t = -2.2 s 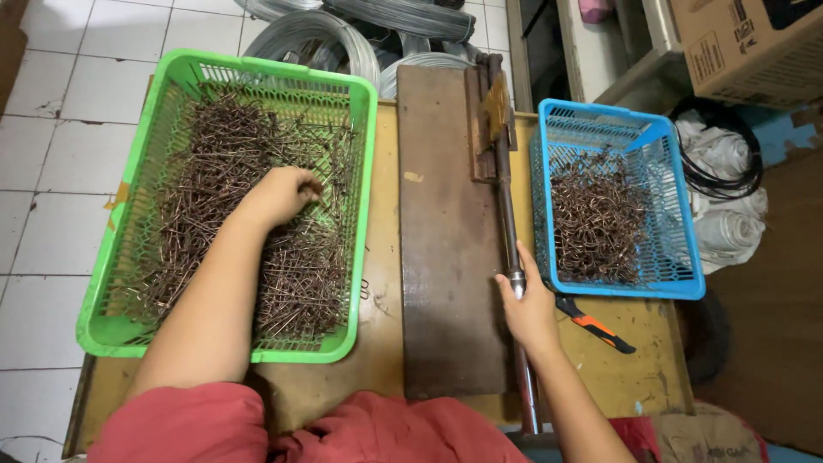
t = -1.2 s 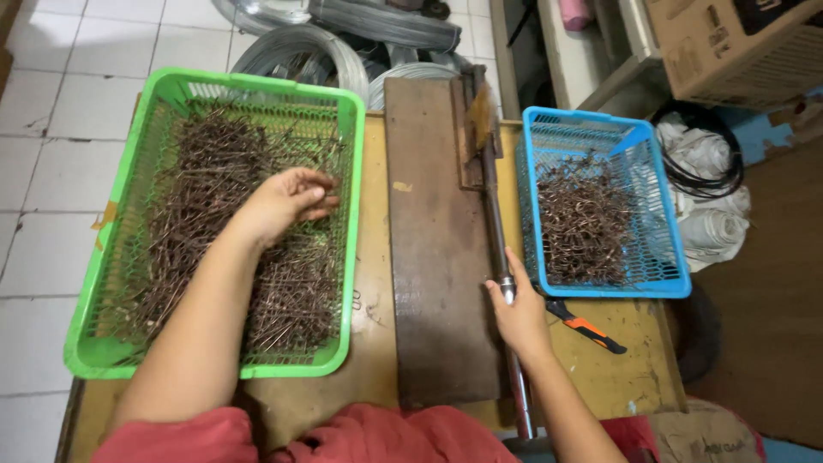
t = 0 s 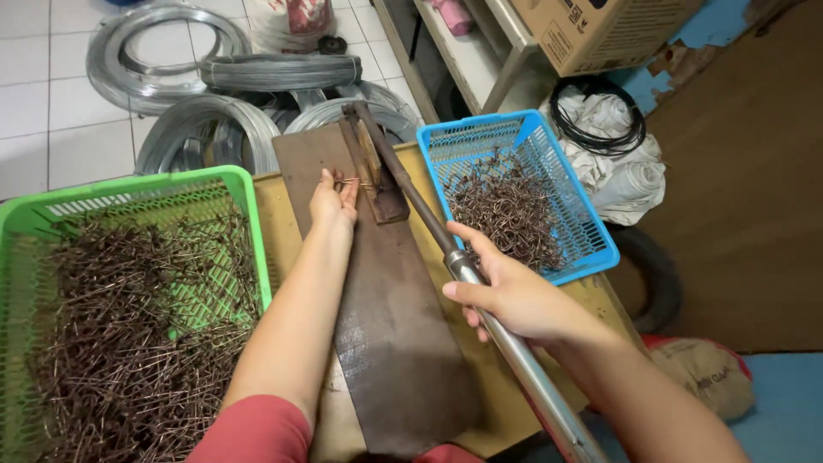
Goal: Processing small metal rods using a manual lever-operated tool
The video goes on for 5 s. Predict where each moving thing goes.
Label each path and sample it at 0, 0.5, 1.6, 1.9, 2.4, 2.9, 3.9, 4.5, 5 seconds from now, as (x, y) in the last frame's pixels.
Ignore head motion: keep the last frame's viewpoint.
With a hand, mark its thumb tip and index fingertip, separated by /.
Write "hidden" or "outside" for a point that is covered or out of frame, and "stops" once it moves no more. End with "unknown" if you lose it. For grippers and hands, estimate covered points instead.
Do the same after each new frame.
long metal lever with chrome handle: (450, 248) (444, 249) (446, 255) (445, 260) (447, 257) (447, 261) (447, 281) (443, 288) (438, 288)
small copper-colored rods: (352, 180) (354, 179) (367, 182) (368, 180) (374, 179) stops
left hand: (324, 169)/(332, 168) (324, 170)/(335, 174) (351, 175)/(357, 181) (353, 171)/(357, 177) (361, 173)/(367, 178) (365, 174)/(362, 182) (366, 180)/(368, 173) stops
right hand: (449, 293)/(445, 229) (441, 290)/(440, 228) (445, 298)/(436, 237) (446, 304)/(437, 240) (448, 300)/(442, 235) (448, 301)/(443, 241) (445, 318)/(446, 267) (438, 307)/(443, 270) (434, 308)/(439, 271)

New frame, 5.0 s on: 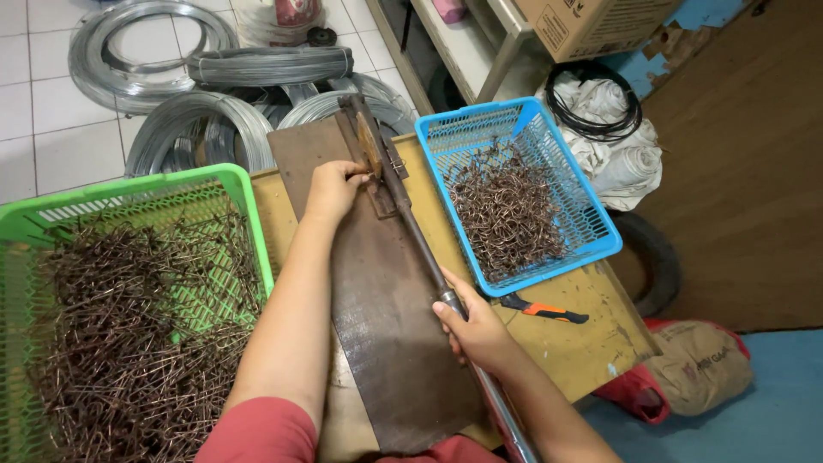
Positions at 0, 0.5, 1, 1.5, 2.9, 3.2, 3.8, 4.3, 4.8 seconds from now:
small copper-colored rods: (373, 175) (376, 175) (376, 175) (376, 175) (375, 175) (374, 176) (381, 193) (433, 204) hidden
left hand: (367, 176)/(367, 169) (481, 249)/(484, 224) (498, 264)/(488, 224) (489, 260)/(487, 217) (371, 175)/(367, 169) (365, 177)/(366, 176) (366, 196)/(371, 194) (426, 207)/(429, 206) (379, 174)/(391, 172)
right hand: (437, 304)/(441, 267) (432, 302)/(439, 280) (424, 308)/(440, 309) (441, 313)/(444, 314) (429, 318)/(437, 294) (439, 311)/(451, 274) (446, 307)/(460, 270) (434, 312)/(446, 280) (431, 313)/(441, 281)

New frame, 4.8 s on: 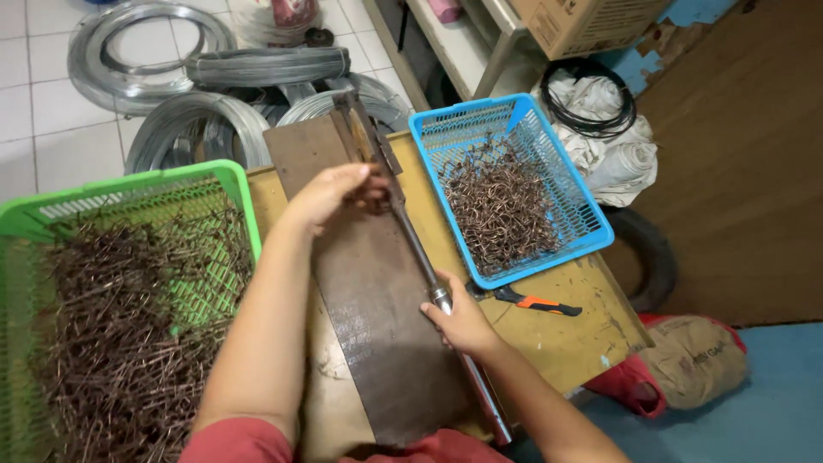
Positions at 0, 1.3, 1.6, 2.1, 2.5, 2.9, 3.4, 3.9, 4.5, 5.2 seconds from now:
long metal lever with chrome handle: (433, 284) (434, 285) (433, 285) (435, 285) (436, 282) (444, 242) (446, 244) (441, 262) (435, 274) (432, 275)
small copper-colored rods: hidden hidden (233, 254) (237, 244) (320, 219) (349, 178) (349, 168) (360, 168) stops
left hand: (370, 168)/(382, 166) (229, 261)/(231, 255) (243, 275)/(236, 253) (236, 263)/(234, 246) (308, 240)/(313, 227) (337, 192)/(342, 184) (332, 175)/(340, 169) (337, 180)/(355, 165) (351, 173)/(358, 166) (352, 172)/(361, 166)
right hand: (424, 306)/(433, 274) (424, 308)/(429, 263) (425, 310)/(429, 263) (428, 314)/(452, 263) (437, 325)/(438, 272) (454, 294)/(447, 237) (456, 293)/(449, 236) (444, 310)/(447, 257) (435, 312)/(437, 267) (432, 313)/(435, 270)

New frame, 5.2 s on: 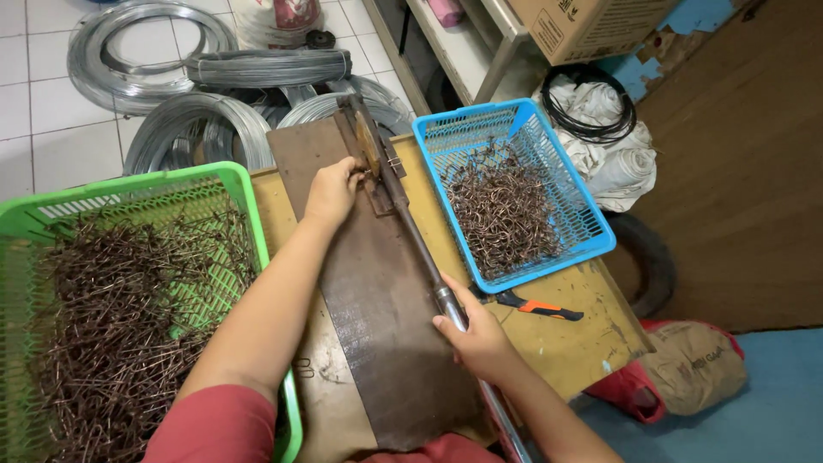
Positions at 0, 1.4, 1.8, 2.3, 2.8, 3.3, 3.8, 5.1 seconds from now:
small copper-colored rods: (365, 172) (371, 171) (371, 171) (371, 171) (371, 171) (370, 175) (367, 171) (409, 227)
left hand: (355, 177)/(364, 171) (489, 263)/(493, 223) (481, 267)/(497, 228) (481, 268)/(498, 230) (486, 267)/(499, 224) (365, 176)/(348, 157) (367, 172)/(365, 169) (403, 229)/(405, 229)
right hand: (437, 320)/(440, 276) (432, 310)/(437, 315) (429, 310)/(442, 314) (430, 312)/(441, 316) (432, 310)/(440, 315) (427, 316)/(441, 296) (445, 313)/(451, 287) (444, 312)/(451, 276)

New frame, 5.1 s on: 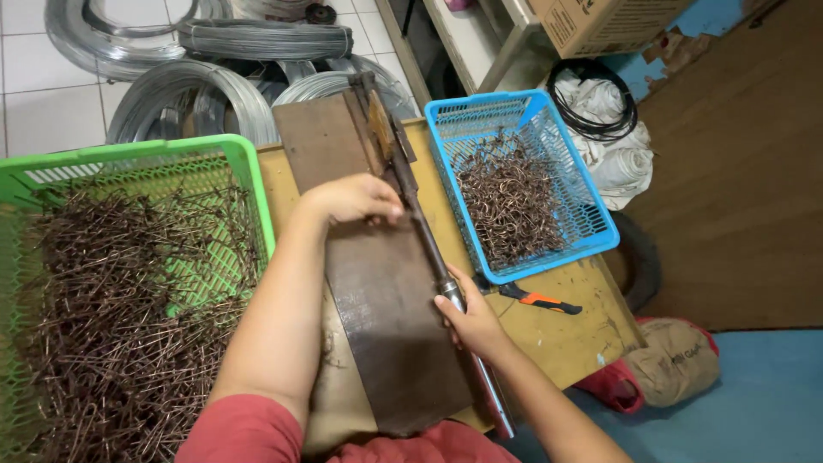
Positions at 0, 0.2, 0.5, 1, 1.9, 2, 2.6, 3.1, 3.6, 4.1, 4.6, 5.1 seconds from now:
long metal lever with chrome handle: (442, 275) (441, 275) (440, 276) (434, 273) (435, 273) (435, 273) (437, 273) (436, 273) (462, 223) (472, 210) (466, 221) (450, 261)
small copper-colored rods: (406, 212) (491, 221) hidden hidden hidden hidden hidden hidden hidden hidden hidden hidden
small copper-colored rods: hidden hidden hidden hidden hidden hidden hidden (224, 212) (329, 175) (355, 154) (368, 152) (376, 154)
left hand: (400, 214)/(402, 214) (463, 206)/(476, 194) (413, 181)/(433, 179) (223, 240)/(189, 206) (228, 268)/(210, 259) (226, 255)/(218, 249) (212, 237)/(191, 218) (222, 220)/(215, 207) (301, 161)/(304, 161) (331, 153)/(332, 152) (357, 147)/(358, 153) (371, 144)/(371, 150)
right hand: (438, 299)/(446, 264) (436, 299)/(446, 263) (437, 301)/(444, 267) (430, 298)/(437, 272) (430, 295)/(438, 270) (430, 294)/(437, 270) (431, 295)/(438, 271) (430, 295)/(437, 272) (467, 262)/(468, 207) (479, 251)/(471, 198) (468, 264)/(465, 205) (445, 294)/(453, 250)

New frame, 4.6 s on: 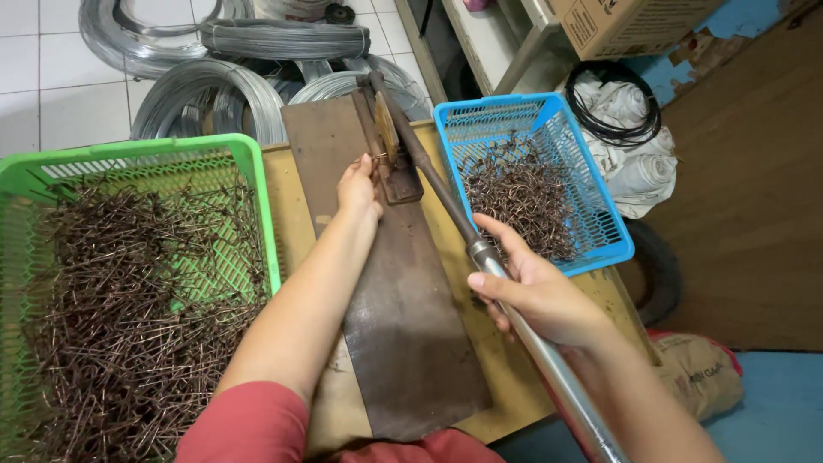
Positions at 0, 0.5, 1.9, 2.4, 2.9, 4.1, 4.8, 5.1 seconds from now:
long metal lever with chrome handle: (472, 237) (456, 273) (452, 271) stops
left hand: (369, 152)/(370, 158) (382, 149)/(382, 155) (380, 155)/(381, 153) (385, 156)/(385, 149) (386, 155)/(384, 149) (460, 190)/(465, 158) (511, 264)/(508, 239) (493, 254)/(508, 215)
right hand: (471, 282)/(472, 219) (450, 309)/(460, 262) (447, 307)/(454, 260) (447, 308)/(454, 262) (444, 310)/(452, 261) (444, 312)/(453, 264) (440, 298)/(452, 290) (437, 303)/(451, 306)

